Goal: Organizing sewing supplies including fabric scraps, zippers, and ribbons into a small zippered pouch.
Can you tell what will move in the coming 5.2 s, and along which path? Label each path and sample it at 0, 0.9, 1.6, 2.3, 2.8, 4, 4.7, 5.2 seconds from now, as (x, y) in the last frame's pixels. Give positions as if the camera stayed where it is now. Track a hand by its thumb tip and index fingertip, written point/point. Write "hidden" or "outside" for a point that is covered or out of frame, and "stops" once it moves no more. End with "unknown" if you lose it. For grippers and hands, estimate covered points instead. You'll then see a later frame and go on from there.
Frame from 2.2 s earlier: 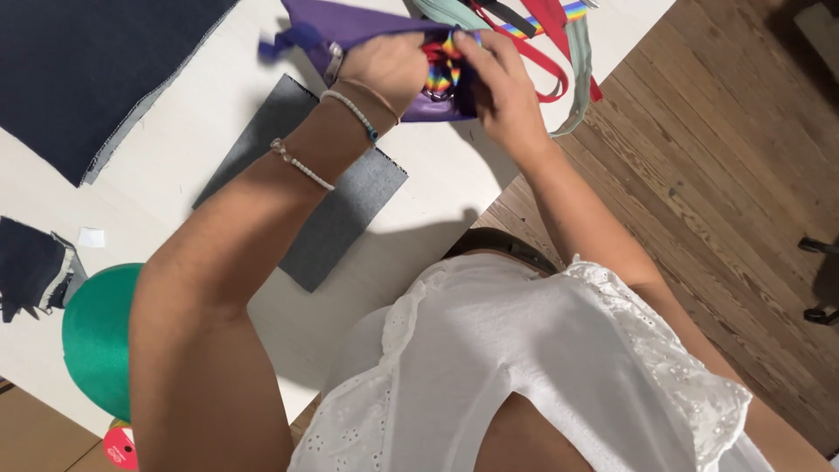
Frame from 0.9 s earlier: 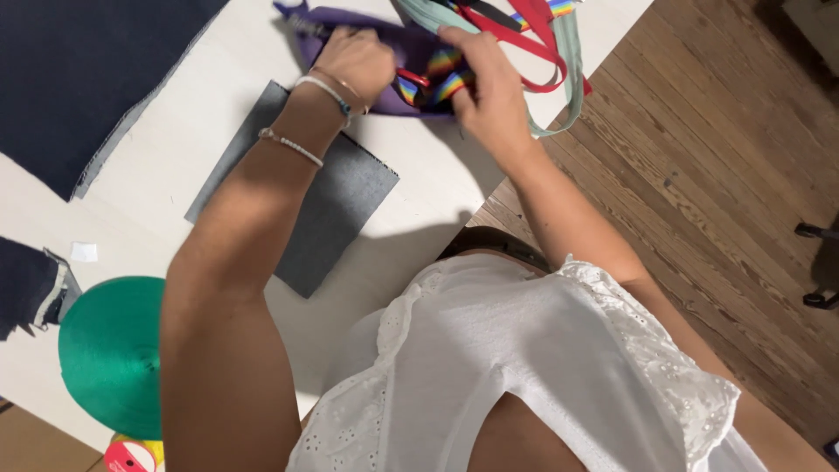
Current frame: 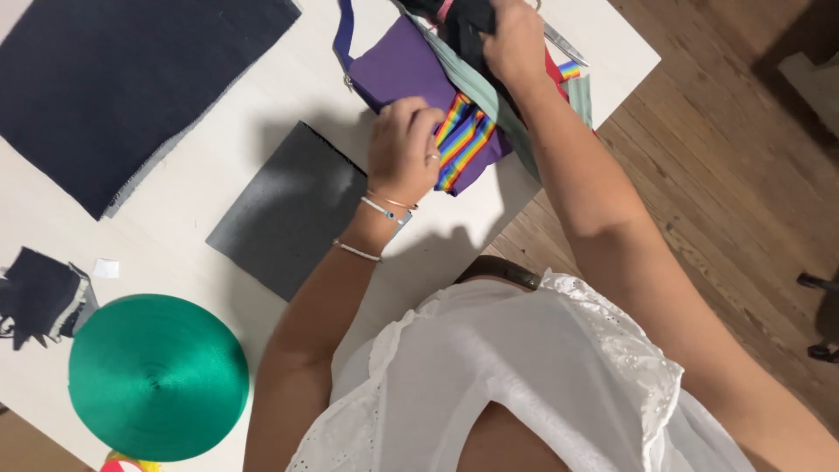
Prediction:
bundle of black zippers: (469, 26) (643, 48) (538, 32) (456, 60) (454, 53) (454, 53) hidden hidden
mint green zipper: (492, 102) (496, 122) (485, 110) (485, 110) (526, 138) (698, 176) hidden hidden
left hand: (422, 145)/(438, 122) (452, 181)/(437, 123) (457, 176)/(440, 119) (458, 171)/(440, 116) (462, 171)/(441, 114) (821, 340)/outside outside outside
right hand: (482, 34)/(495, 2) (626, 31)/(616, 30) (565, 37)/outside (503, 105)/(497, 58) (580, 125)/(589, 89) (832, 448)/(824, 434) outside outside

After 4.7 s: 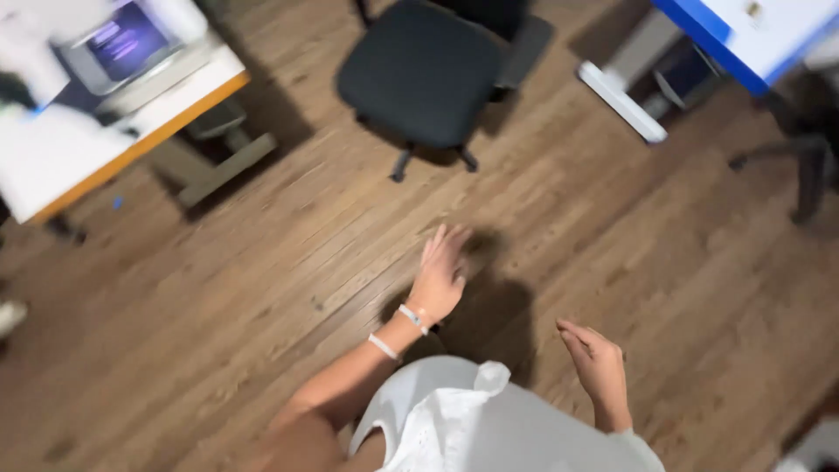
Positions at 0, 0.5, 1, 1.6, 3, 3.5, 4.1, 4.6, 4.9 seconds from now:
left hand: (461, 279)/(466, 237) (682, 78)/(705, 50) outside outside outside outside outside outside outside
right hand: (565, 338)/(559, 327) (795, 158)/(787, 157) outside outside outside outside outside outside outside

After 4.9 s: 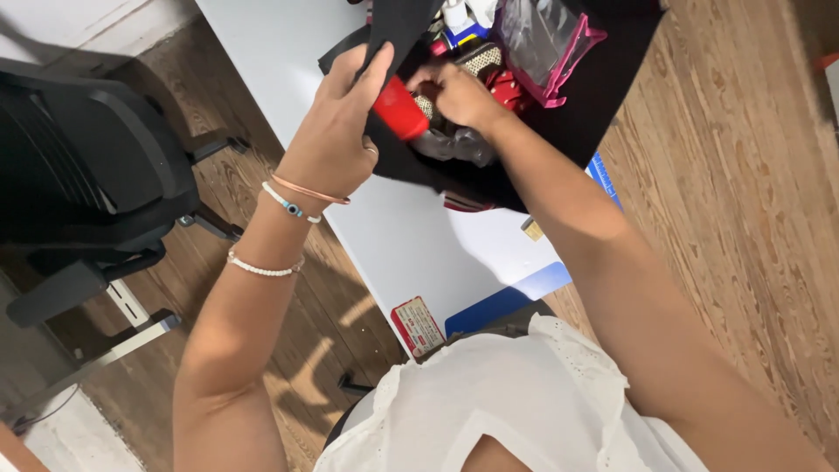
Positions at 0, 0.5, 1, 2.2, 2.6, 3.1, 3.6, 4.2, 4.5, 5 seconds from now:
black tote bag with striped handles: (485, 98) (478, 92) (470, 113) outside hidden hidden hidden hidden hidden hidden
woven zip pouch with red tassel: (459, 76) (440, 110) (630, 149) outside outside outside outside outside outside outside
left hand: (347, 131)/(386, 50) (349, 131)/(382, 52) (302, 65)/(316, 32) outside outside outside outside outside outside outside
right hand: (424, 85)/(407, 90) (479, 87)/(468, 78) (727, 1)/(772, 75) outside outside outside outside outside outside outside

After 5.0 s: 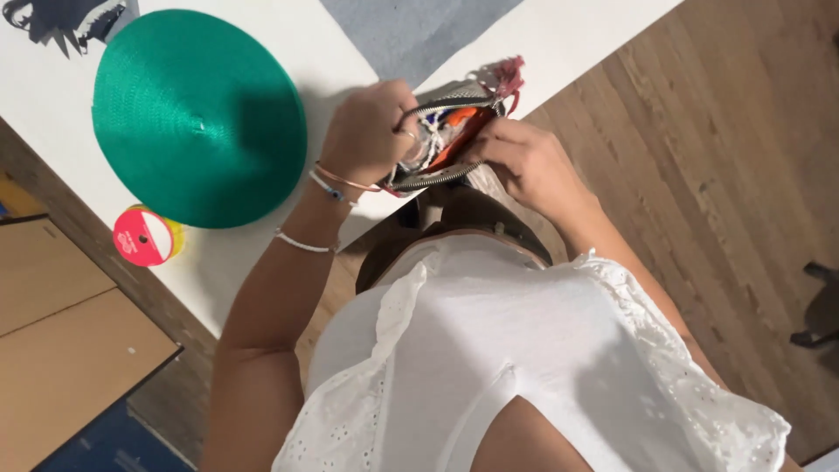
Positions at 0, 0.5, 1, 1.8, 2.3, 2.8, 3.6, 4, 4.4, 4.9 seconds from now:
woven zip pouch with red tassel: (443, 138) (385, 172) (382, 165) (378, 171) (373, 172) (364, 173) (367, 169) (385, 171) stops
small clear plastic bag: hidden hidden hidden (364, 187) (365, 197) (372, 192) (382, 184) stops
left hand: (400, 116)/(405, 121) (344, 155)/(352, 148) (362, 158)/(366, 147) (347, 153)/(350, 151) (354, 153)/(351, 155) (324, 150)/(340, 160) (333, 168)/(335, 173) (348, 188)/(360, 191) (350, 170)/(361, 174) (343, 167)/(355, 169)
right hand: (507, 156)/(473, 159) (411, 217)/(395, 212) (365, 180)/(384, 169) (437, 118)/(438, 127) (435, 127)/(444, 127) unknown

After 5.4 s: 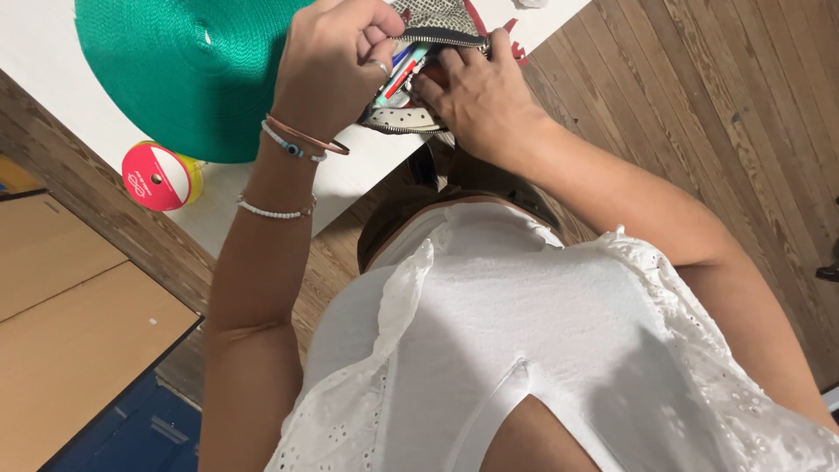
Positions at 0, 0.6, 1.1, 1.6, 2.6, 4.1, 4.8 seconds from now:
woven zip pouch with red tassel: (422, 63) (412, 50) (405, 47) (423, 49) (413, 38) (413, 45) (440, 34)
bunch of pens and markers: (404, 73) (404, 73) (404, 73) (404, 73) (437, 35) (435, 52) (399, 45)
left hand: (383, 36)/(391, 33) (362, 28)/(379, 22) (355, 5)/(356, 8) (369, 22)/(383, 28) (417, 54)/(419, 18) (408, 67)/(431, 45) (427, 55)/(412, 15)
right hand: (450, 110)/(419, 77) (439, 87)/(420, 51) (432, 75)/(415, 46) (458, 63)/(462, 55) (468, 54)/outside (472, 23)/(452, 8) (480, 52)/(478, 51)

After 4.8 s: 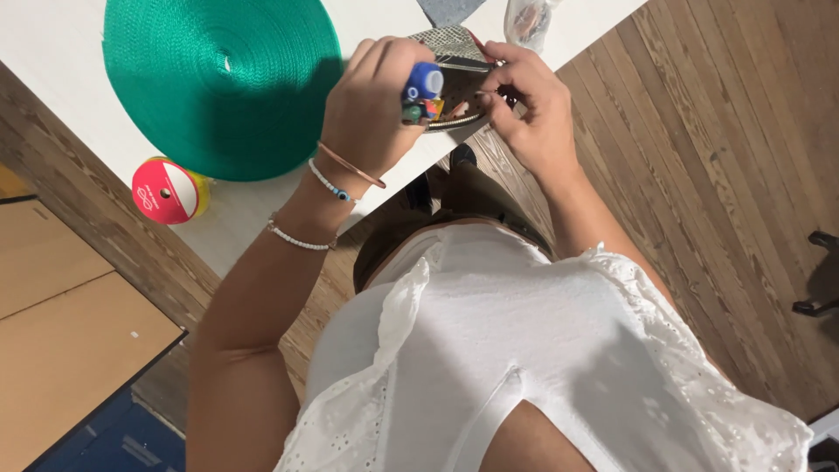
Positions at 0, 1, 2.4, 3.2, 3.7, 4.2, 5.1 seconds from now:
woven zip pouch with red tassel: (452, 79) (461, 76) (436, 68) (426, 70) (458, 70) (444, 80) (476, 72)
bunch of pens and markers: (421, 92) (468, 16) (417, 35) (397, 23) (441, 27) (466, 79) (465, 39)
left hand: (440, 97)/(429, 63) (431, 45)/(420, 5) (401, 51)/(389, 11) (395, 34)/(370, 15) (430, 54)/(425, 13) (450, 105)/(466, 68) (454, 49)/(431, 29)
right hand: (488, 96)/(485, 95) (491, 101)/(485, 107) (423, 128)/(433, 82) (432, 142)/(441, 98) (479, 106)/(473, 109) (493, 139)/(473, 137) (510, 98)/(492, 100)

